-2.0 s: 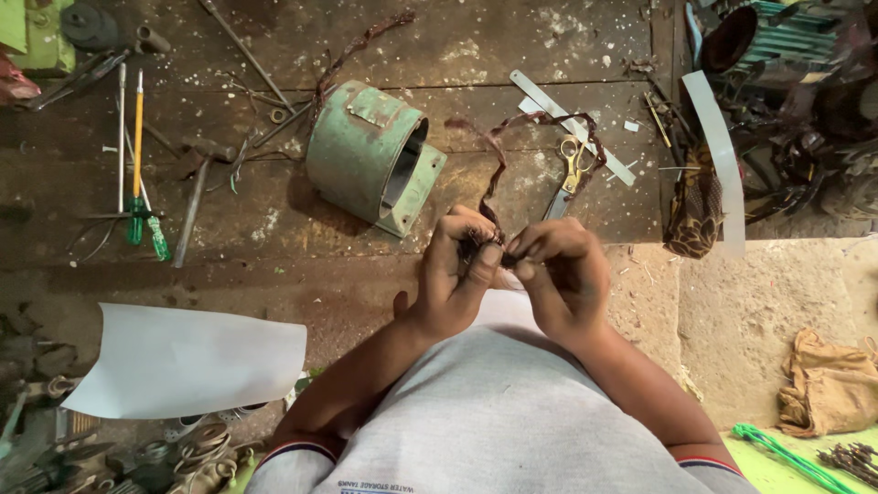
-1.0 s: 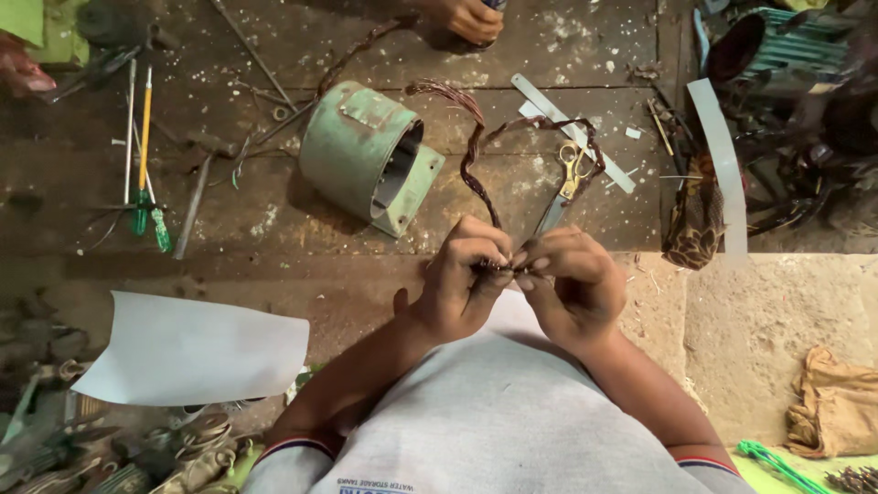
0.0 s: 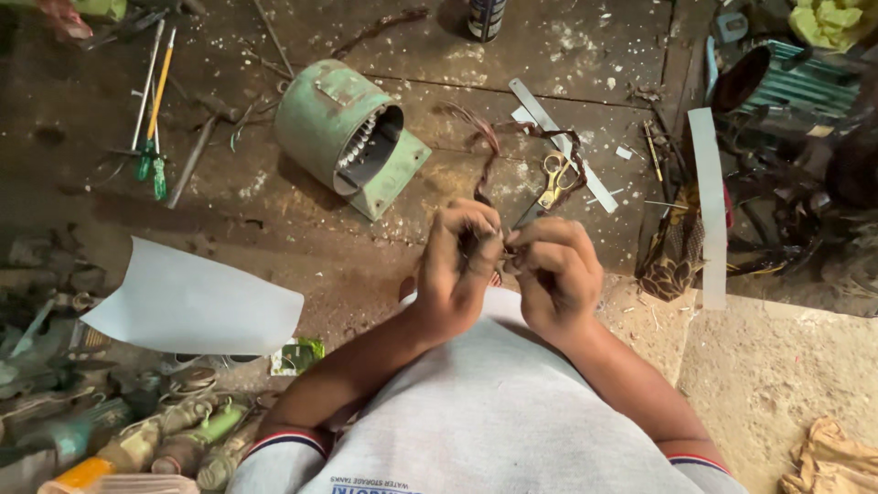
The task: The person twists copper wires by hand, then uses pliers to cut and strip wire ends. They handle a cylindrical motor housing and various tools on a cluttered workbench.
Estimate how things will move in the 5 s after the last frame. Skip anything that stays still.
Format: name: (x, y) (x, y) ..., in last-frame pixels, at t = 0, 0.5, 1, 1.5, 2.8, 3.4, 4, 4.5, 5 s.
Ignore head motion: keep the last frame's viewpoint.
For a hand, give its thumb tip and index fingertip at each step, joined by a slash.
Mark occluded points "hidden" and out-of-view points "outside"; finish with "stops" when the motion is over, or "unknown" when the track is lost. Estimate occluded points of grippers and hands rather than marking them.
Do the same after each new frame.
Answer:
bundle of copper wire strands: (481, 189) (516, 189) (521, 200) (519, 198) (513, 188) (514, 197) (458, 186) (445, 178) (450, 178)
left hand: (496, 240)/(488, 230) (501, 224)/(501, 208) (530, 274)/(528, 253) (536, 280)/(534, 259) (517, 254)/(516, 242) (510, 260)/(514, 246) (513, 248)/(505, 232) (521, 251)/(511, 232) (518, 245)/(509, 225)
right hand: (517, 250)/(529, 259) (532, 245)/(554, 237) (535, 269)/(554, 258) (543, 277)/(565, 269) (529, 249)/(543, 239) (516, 260)/(541, 252) (525, 247)/(543, 244) (543, 243)/(551, 247) (539, 240)/(550, 242)

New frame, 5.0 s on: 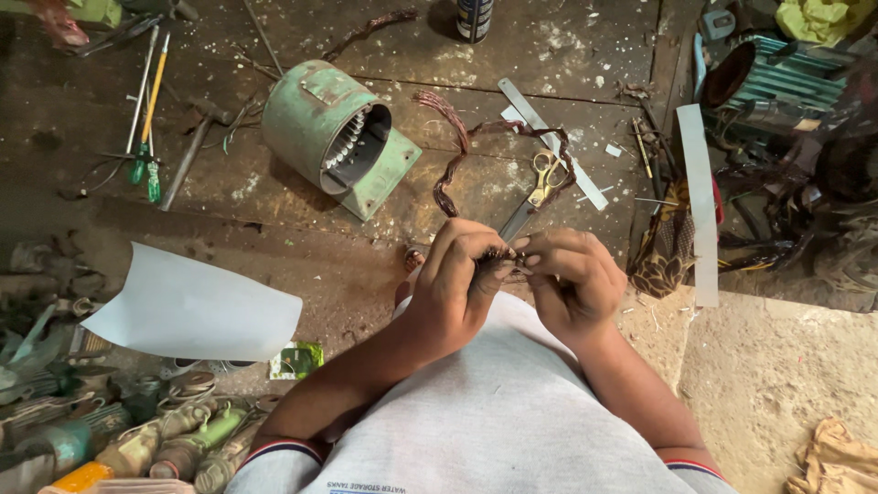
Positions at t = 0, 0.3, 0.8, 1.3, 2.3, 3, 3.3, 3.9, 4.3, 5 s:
bundle of copper wire strands: (442, 196) (449, 195) (447, 192) (457, 195) (433, 184) (429, 183) (441, 189) (468, 200) (471, 199) (504, 202)
left hand: (508, 263)/(499, 243) (507, 260)/(501, 239) (503, 249)/(494, 228) (499, 245)/(489, 228) (505, 268)/(497, 254) (509, 272)/(503, 257) (508, 271)/(496, 256) (506, 275)/(496, 260) (510, 273)/(499, 258) (507, 285)/(499, 267)
right hand: (530, 257)/(540, 260) (525, 252)/(538, 248) (523, 246)/(533, 242) (520, 243)/(528, 242) (518, 264)/(540, 263) (521, 265)/(539, 271) (524, 265)/(545, 275) (520, 273)/(543, 275) (522, 271)/(547, 276) (515, 295)/(546, 293)

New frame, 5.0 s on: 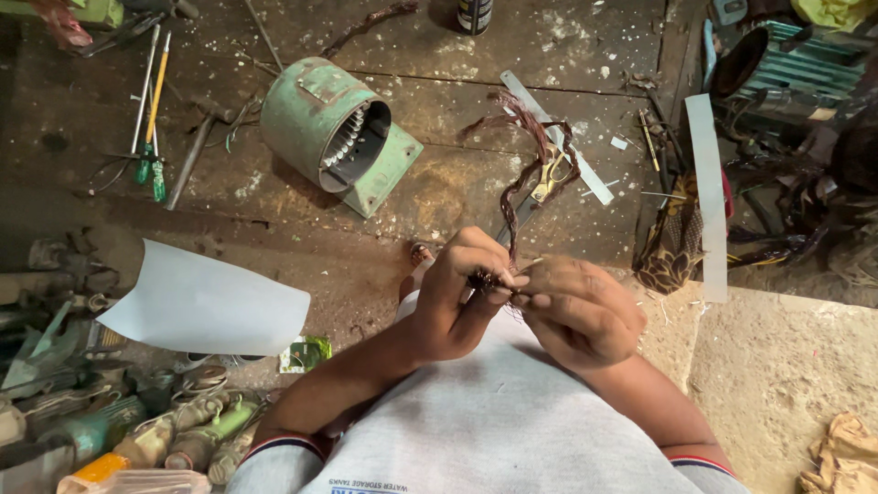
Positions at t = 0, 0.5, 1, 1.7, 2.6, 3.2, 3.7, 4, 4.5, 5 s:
bundle of copper wire strands: (506, 203) (510, 206) (483, 198) (461, 193) (476, 191) (488, 196) stops
left hand: (509, 288)/(501, 270) (512, 305)/(504, 287) (512, 312)/(500, 298) (519, 332)/(515, 327) (524, 337)/(520, 329) (524, 345)/(518, 335) (527, 345)/(518, 337) stops
right hand: (518, 297)/(548, 296) (516, 309)/(546, 316) (512, 321)/(536, 324) (514, 354)/(548, 337) (530, 337)/(552, 333) (524, 344)/(562, 347) (525, 359)/(563, 351) (520, 359)/(549, 347) (524, 353)/(550, 345) (525, 351)/(550, 343)

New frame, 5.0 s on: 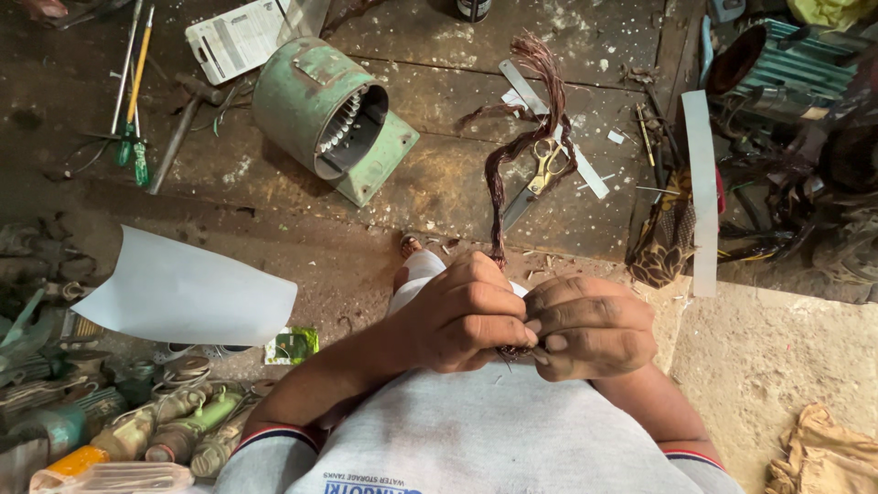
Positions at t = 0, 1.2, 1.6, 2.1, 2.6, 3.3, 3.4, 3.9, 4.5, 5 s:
bundle of copper wire strands: (495, 187) (493, 192) (495, 192) (496, 192) (497, 191) (504, 199) (513, 207) (492, 189) (448, 163) (438, 164)
left hand: (534, 346)/(527, 336) (532, 351)/(525, 341) (533, 345)/(526, 340) (530, 351)/(526, 341) (533, 351)/(529, 338) (529, 303)/(526, 284) (515, 270)/(515, 254) (498, 252)/(488, 230) (477, 313)/(459, 293) (451, 314)/(430, 288)
right hand: (529, 347)/(555, 338) (529, 351)/(551, 340) (534, 366)/(559, 342) (530, 360)/(556, 342) (533, 354)/(558, 338) (537, 303)/(554, 294) (535, 269)/(554, 263) (523, 254)/(541, 238) (484, 303)/(506, 296) (458, 305)/(476, 299)

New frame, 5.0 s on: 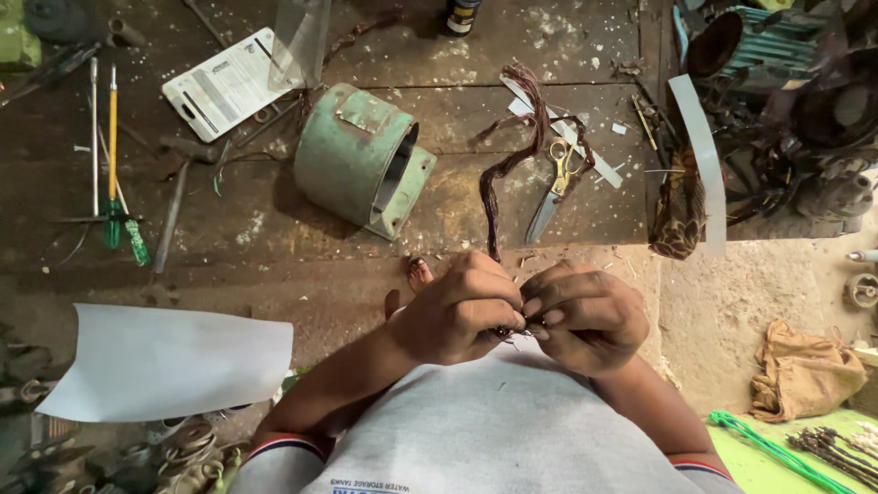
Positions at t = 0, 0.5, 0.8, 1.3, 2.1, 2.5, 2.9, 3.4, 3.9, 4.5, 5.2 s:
bundle of copper wire strands: (487, 192) (482, 198) (481, 201) (481, 199) (483, 202) (479, 202) (470, 202) (471, 203) (488, 203) (515, 198) (530, 185)
left hand: (524, 331)/(515, 314) (511, 331)/(496, 321) (514, 330)/(501, 322) (518, 333)/(505, 320) (522, 341)/(509, 325) (519, 343)/(507, 338) (516, 371)/(515, 370) (512, 374)/(512, 370) (516, 297)/(505, 278) (527, 253)/(514, 235) (554, 239)/(537, 221)
right hand: (538, 323)/(556, 314) (516, 327)/(546, 323) (526, 337)/(545, 323) (525, 332)/(546, 323) (527, 338)/(550, 326) (526, 354)/(547, 341) (520, 369)/(547, 365) (522, 373)/(551, 368) (530, 284)/(547, 284) (541, 251)/(558, 241) (557, 235)/(577, 224)

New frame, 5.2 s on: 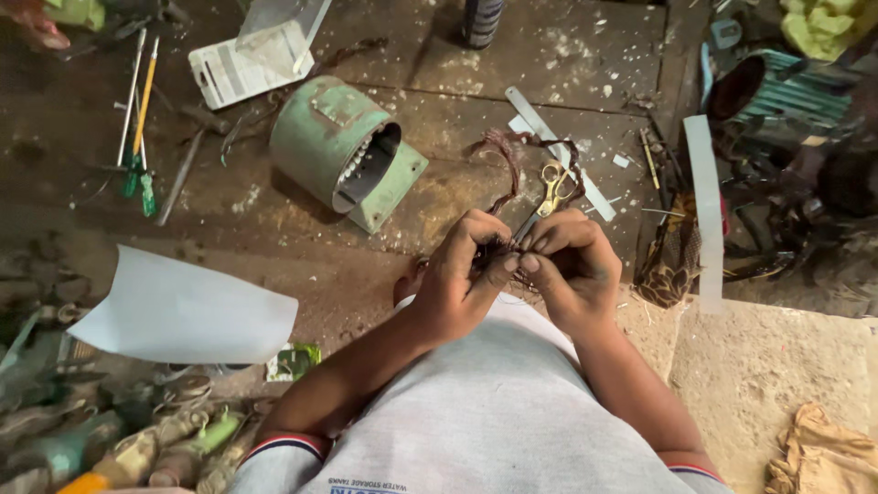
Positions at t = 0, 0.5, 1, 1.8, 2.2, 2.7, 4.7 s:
bundle of copper wire strands: (502, 202) (505, 208) (495, 216) (535, 233) (553, 243) (528, 233) (561, 250)
left hand: (516, 260)/(501, 239) (521, 263)/(506, 244) (518, 274)/(504, 258) (532, 292)/(516, 275) (527, 276)/(522, 264) (514, 277)/(502, 266) (550, 266)/(547, 253)
right hand: (525, 257)/(546, 249) (529, 258)/(552, 250) (525, 258)/(548, 254) (542, 282)/(569, 274) (546, 277)/(574, 274) (535, 276)/(549, 262) outside

